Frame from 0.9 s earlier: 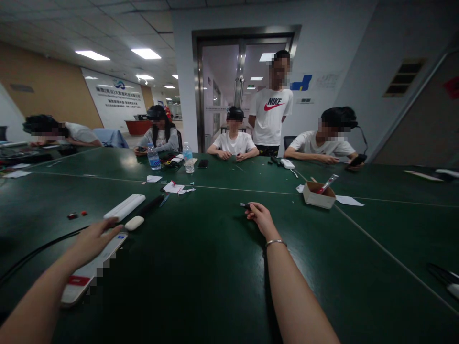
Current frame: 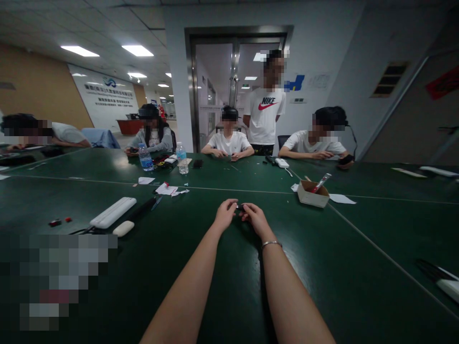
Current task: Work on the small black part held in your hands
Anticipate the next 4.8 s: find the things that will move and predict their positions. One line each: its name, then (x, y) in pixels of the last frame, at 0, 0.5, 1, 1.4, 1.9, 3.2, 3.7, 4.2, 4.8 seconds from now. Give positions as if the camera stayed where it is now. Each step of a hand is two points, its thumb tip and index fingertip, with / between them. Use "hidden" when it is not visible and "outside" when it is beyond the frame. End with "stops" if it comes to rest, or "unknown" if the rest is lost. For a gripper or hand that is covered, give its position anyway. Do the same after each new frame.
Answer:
left hand: (237, 204)/(238, 200) (237, 206)/(237, 205) (237, 207)/(236, 206) (236, 207)/(236, 206) (235, 206)/(235, 208) (235, 207)/(233, 208) (235, 207)/(234, 209) (236, 208)/(234, 206) (235, 207)/(233, 204)

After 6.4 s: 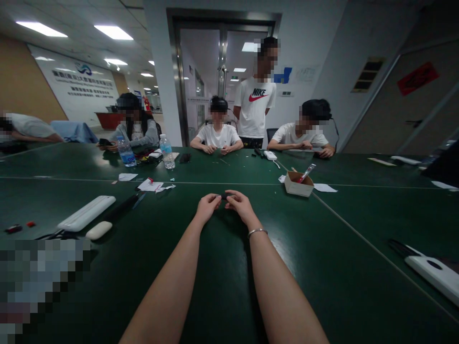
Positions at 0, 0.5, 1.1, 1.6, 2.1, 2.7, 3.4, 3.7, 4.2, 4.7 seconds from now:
left hand: (223, 196)/(222, 197) (220, 196)/(220, 197) (218, 196)/(218, 202) (216, 193)/(215, 208) (217, 193)/(216, 208) (219, 197)/(219, 199) (221, 198)/(220, 203) (219, 197)/(218, 206) stops

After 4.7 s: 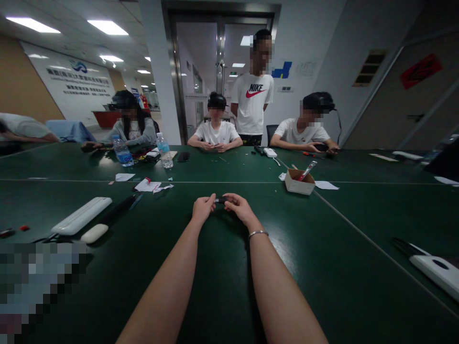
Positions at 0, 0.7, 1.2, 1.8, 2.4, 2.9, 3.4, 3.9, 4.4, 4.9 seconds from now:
left hand: (215, 194)/(215, 207) (217, 197)/(217, 203) (217, 196)/(218, 198) (216, 198)/(216, 195) stops

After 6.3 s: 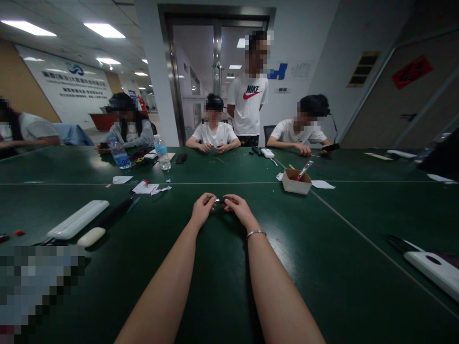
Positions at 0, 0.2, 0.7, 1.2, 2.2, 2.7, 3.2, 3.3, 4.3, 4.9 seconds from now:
left hand: (216, 198)/(216, 198) (217, 200)/(216, 199) (217, 200)/(216, 201) (210, 195)/(211, 203) (213, 196)/(213, 205) (213, 196)/(213, 207) stops

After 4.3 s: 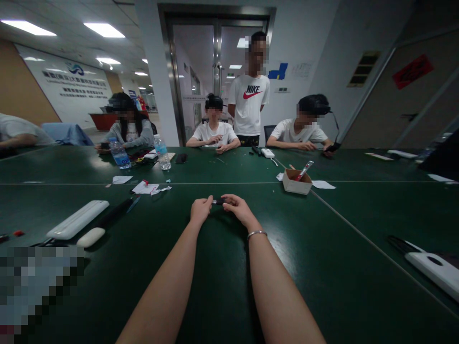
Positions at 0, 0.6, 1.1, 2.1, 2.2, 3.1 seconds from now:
left hand: (212, 196)/(211, 209) (213, 196)/(212, 210) (215, 197)/(214, 206) (216, 202)/(216, 199) stops

